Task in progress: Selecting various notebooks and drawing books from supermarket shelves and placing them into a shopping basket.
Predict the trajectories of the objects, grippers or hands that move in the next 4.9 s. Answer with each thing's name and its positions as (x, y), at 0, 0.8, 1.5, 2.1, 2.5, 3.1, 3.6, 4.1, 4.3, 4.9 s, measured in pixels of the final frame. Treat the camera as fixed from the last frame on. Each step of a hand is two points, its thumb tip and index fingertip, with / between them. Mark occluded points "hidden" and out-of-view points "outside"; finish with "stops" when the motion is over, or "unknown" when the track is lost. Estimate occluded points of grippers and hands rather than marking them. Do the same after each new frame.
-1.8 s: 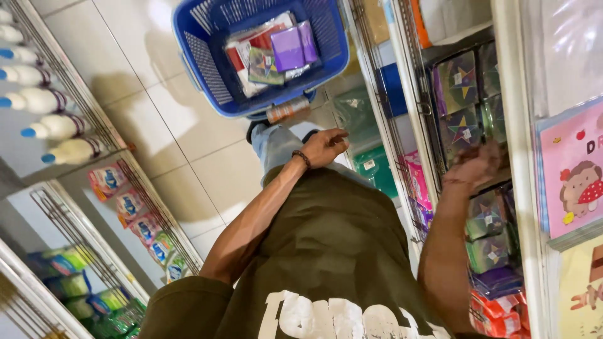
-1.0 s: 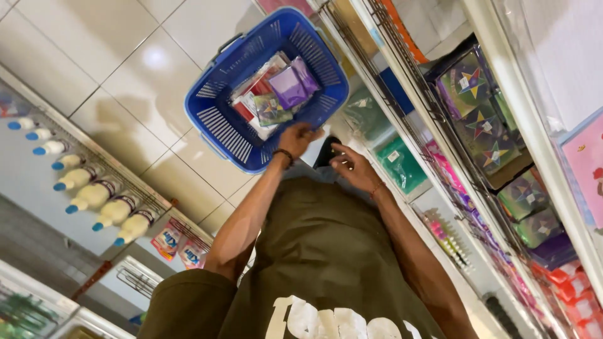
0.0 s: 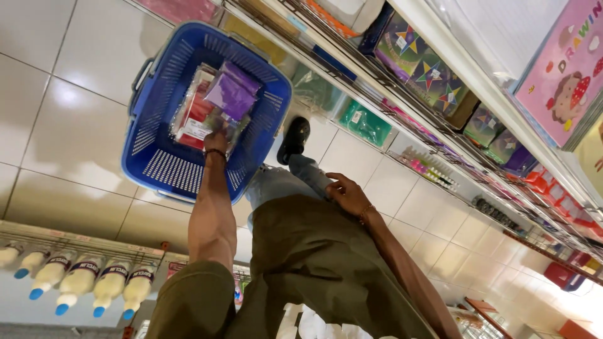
green star-print packet: (227, 125) (341, 144) (487, 93) (457, 64) (452, 73) (495, 99) stops
purple star-print packet: (229, 97) (229, 97) (229, 97) (229, 97) (229, 97) (229, 97) (229, 97) (229, 97) (229, 97) (274, 80)
left hand: (225, 126)/(223, 132) (295, 140)/(304, 136) (366, 137)/(366, 129) (360, 134)/(357, 124) (357, 135)/(353, 124) (349, 137)/(345, 127) (308, 129)/(307, 121) (256, 101)/(260, 98) (256, 93)/(256, 90) (268, 88)/(268, 89)
right hand: (328, 190)/(327, 175) (354, 149)/(349, 138) (461, 100)/(453, 97) (466, 40)/(458, 39) (463, 34)/(454, 32) (444, 82)/(437, 90) (339, 147)/(331, 135) (323, 161)/(319, 141) (333, 167)/(329, 151) (340, 174)/(335, 160)

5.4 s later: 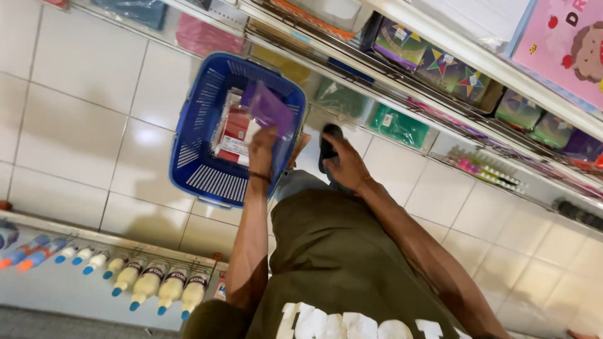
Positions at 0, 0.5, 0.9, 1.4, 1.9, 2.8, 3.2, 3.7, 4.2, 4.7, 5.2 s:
purple star-print packet: (271, 110) (416, 150) (493, 125) hidden hidden hidden hidden hidden hidden hidden hidden
purple star-print packet: (251, 95) (251, 95) (251, 95) (251, 95) (251, 95) (251, 95) (227, 113) (238, 109) (303, 131) (403, 129) (427, 135)
left hand: (271, 134)/(275, 127) (327, 147)/(318, 135) (359, 130)/(361, 130) (350, 153)/(351, 150) (335, 153)/(336, 150) (245, 143)/(243, 136) (236, 121)/(238, 118) (239, 127)/(239, 122) (309, 160)/(309, 150) (404, 175)/(402, 155) (411, 178)/(409, 162)
right hand: (325, 163)/(324, 135) (360, 136)/(360, 132) (421, 121)/(424, 121) (436, 87)/(444, 82) (447, 95)/(455, 91) (302, 201)/(300, 188) (301, 207)/(299, 196) (308, 191)/(304, 180) (320, 173)/(332, 132) (415, 146)/(414, 137) (451, 142)/(447, 137)

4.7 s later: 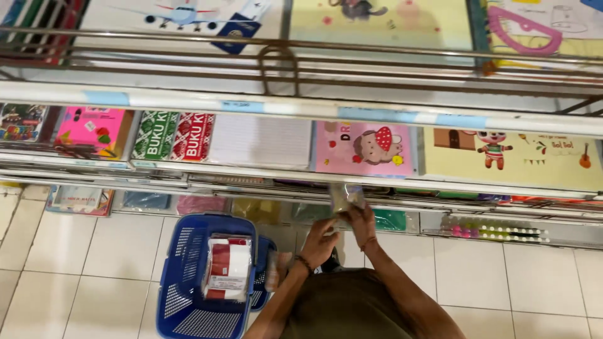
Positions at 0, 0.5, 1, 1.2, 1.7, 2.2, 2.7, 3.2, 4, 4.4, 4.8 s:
blue plastic shopping basket: (207, 278) (207, 278) (207, 278) (207, 278) (207, 278) (207, 278) (207, 278) (207, 278) (238, 261) (238, 260) (222, 261)
purple star-print packet: (347, 197) (378, 195) hidden hidden hidden hidden (376, 178) (385, 170) stops
left hand: (337, 234)/(334, 219) (348, 235)/(347, 223) (343, 240)/(342, 228) (342, 242)/(340, 231) (332, 245)/(331, 235) (312, 248)/(312, 238) (287, 256)/(288, 247) (281, 269)/(281, 260) (291, 281)/(276, 277) (291, 280)/(273, 276) (277, 285)/(258, 278)
right hand: (347, 208)/(346, 201) (385, 195)/(382, 192) (383, 190)/(380, 196) (383, 187)/(380, 198) (399, 185)/(389, 195) (387, 176)/(382, 190) (381, 174)/(378, 184) (351, 215)/(344, 217) (322, 251)/(322, 253) (309, 259)/(306, 257) (308, 250)/(305, 250)

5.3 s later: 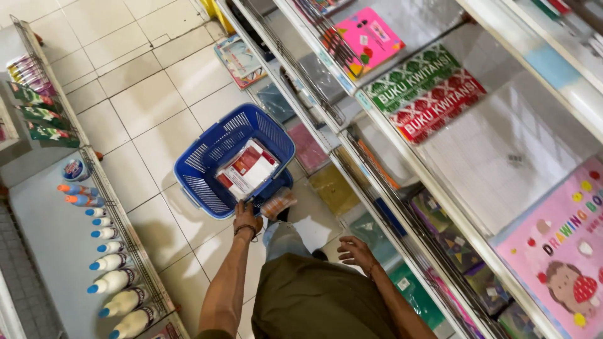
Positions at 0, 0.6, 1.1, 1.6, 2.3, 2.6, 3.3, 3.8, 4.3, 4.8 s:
blue plastic shopping basket: (235, 162) (224, 149) (234, 159) (231, 154) stops
red and white plastic-wrapped packet: (248, 170) (248, 170) (248, 170) (248, 170) (243, 160) (244, 157) (269, 139) (343, 159) hidden hidden
left hand: (262, 218)/(251, 201) (233, 179)/(232, 181) (237, 178)/(233, 180) (233, 161)/(231, 169) (236, 145)/(237, 153) (233, 147)/(233, 150) (259, 120)/(264, 114) (317, 140)/(326, 126) (357, 141)/(354, 133) (341, 140)/(333, 144)
right hand: (343, 242)/(339, 239) (308, 205)/(308, 206) (304, 214)/(306, 214) (293, 215)/(296, 214) (285, 209)/(289, 211) (289, 207)/(294, 208) (307, 164)/(303, 166) (357, 167)/(362, 164) (400, 173)/(400, 171) (400, 168)/(405, 168)

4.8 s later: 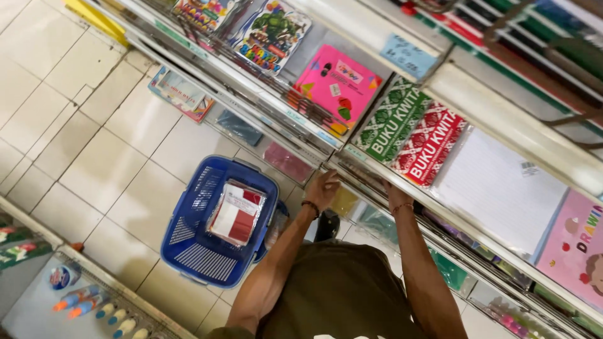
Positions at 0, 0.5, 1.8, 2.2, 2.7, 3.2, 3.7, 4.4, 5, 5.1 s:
red and white plastic-wrapped packet: (236, 213) (236, 213) (229, 200) (230, 200) (222, 198) (285, 207) (335, 189) (360, 193) (373, 178) (375, 175)
left hand: (331, 172)/(325, 180) (277, 201)/(275, 197) (229, 210)/(233, 214) (231, 203)/(229, 216) (226, 201)/(224, 200) (276, 232)/(279, 223) (310, 196)/(314, 193) (352, 166)/(344, 166) (338, 174)/(339, 166) (325, 179)/(328, 173)
right hand: (399, 173)/(402, 166) (375, 180)/(381, 169) (288, 231)/(286, 222) (291, 234)/(291, 226) (286, 223)/(283, 223) (310, 211)/(308, 208) (365, 216)/(366, 212) (395, 209)/(396, 207) (394, 199)/(387, 202) (389, 197)/(383, 202)

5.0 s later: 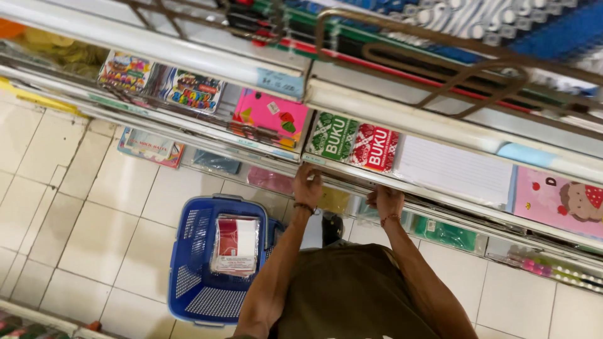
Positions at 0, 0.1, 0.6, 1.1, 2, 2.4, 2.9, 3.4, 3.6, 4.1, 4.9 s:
red and white plastic-wrapped packet: (359, 170) (361, 167) (368, 152) (368, 152) (368, 152) (368, 152) (368, 152) hidden hidden hidden hidden
red and white plastic-wrapped packet: (236, 245) (236, 245) (236, 245) (236, 245) (224, 224) (223, 226) (220, 249) (273, 234) (300, 226) (333, 201) hidden
left hand: (318, 175)/(316, 167) (306, 184)/(308, 177) (248, 238)/(249, 233) (246, 254)/(248, 253) (234, 240)/(239, 242) (230, 245)/(222, 251) (219, 262)/(217, 265) (259, 241)/(263, 242) (285, 240)/(287, 240) (296, 220)/(296, 207) (321, 155)/(317, 158)
right hand: (379, 183)/(374, 188) (373, 183)/(369, 189) (311, 215)/(312, 220) (265, 241)/(265, 237) (261, 248)/(264, 240) (269, 249)/(269, 243) (278, 249)/(276, 244) (299, 235)/(295, 234) (315, 237)/(310, 231) (353, 217)/(348, 211) (375, 171)/(372, 178)

